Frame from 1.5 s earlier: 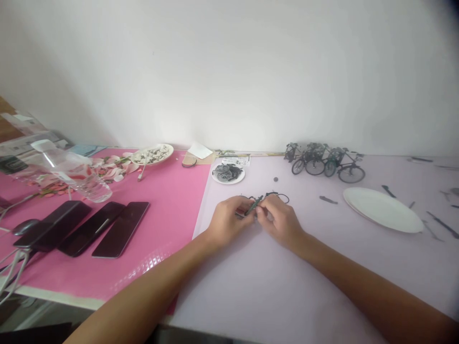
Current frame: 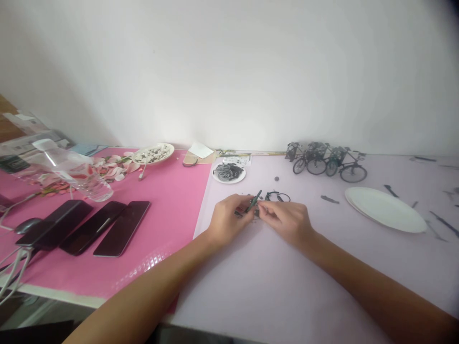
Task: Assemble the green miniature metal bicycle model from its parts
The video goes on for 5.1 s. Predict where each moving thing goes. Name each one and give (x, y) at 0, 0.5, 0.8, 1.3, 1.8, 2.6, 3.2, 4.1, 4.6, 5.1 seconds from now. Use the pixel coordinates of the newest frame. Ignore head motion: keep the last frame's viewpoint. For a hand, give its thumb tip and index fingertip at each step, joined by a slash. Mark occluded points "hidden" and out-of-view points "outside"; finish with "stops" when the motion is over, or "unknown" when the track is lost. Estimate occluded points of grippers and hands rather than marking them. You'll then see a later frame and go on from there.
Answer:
left hand: (254, 210)/(257, 199) (253, 210)/(256, 200) (253, 210)/(256, 201) (253, 211)/(256, 202) (253, 211)/(255, 202) (253, 213)/(255, 203) (253, 214)/(255, 206) (254, 214)/(255, 209) (254, 215)/(255, 210) (254, 216)/(254, 214)
right hand: (265, 207)/(260, 207) (264, 207)/(260, 208) (263, 207)/(261, 208) (263, 207)/(261, 208) (262, 207)/(260, 207) (261, 208)/(259, 208) (260, 210)/(257, 209) (260, 212)/(257, 210) stops

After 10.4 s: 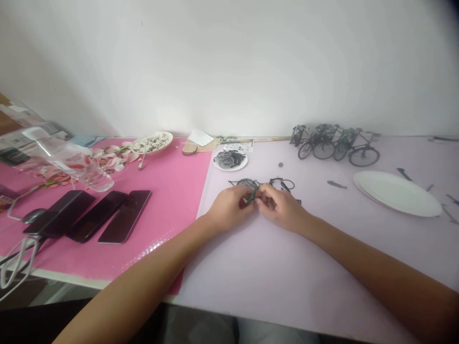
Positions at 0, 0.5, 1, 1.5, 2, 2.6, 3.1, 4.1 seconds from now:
left hand: (253, 203)/(252, 205) (253, 203)/(251, 206) (253, 203)/(250, 205) (253, 203)/(252, 205) (254, 200)/(253, 202) (252, 199)/(256, 196) (253, 199)/(256, 191) (254, 199)/(258, 192)

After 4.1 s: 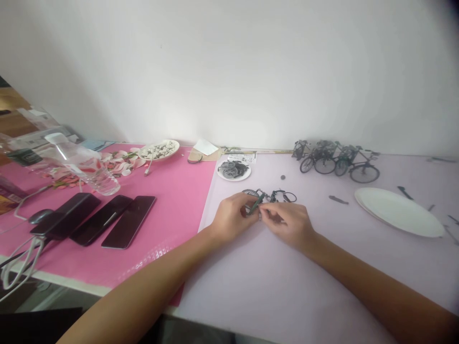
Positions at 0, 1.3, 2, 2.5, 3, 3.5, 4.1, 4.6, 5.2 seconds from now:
left hand: (257, 211)/(261, 203) (260, 213)/(260, 207) (260, 214)/(260, 211) (259, 215)/(261, 211) (259, 215)/(259, 214) (258, 216)/(257, 216) stops

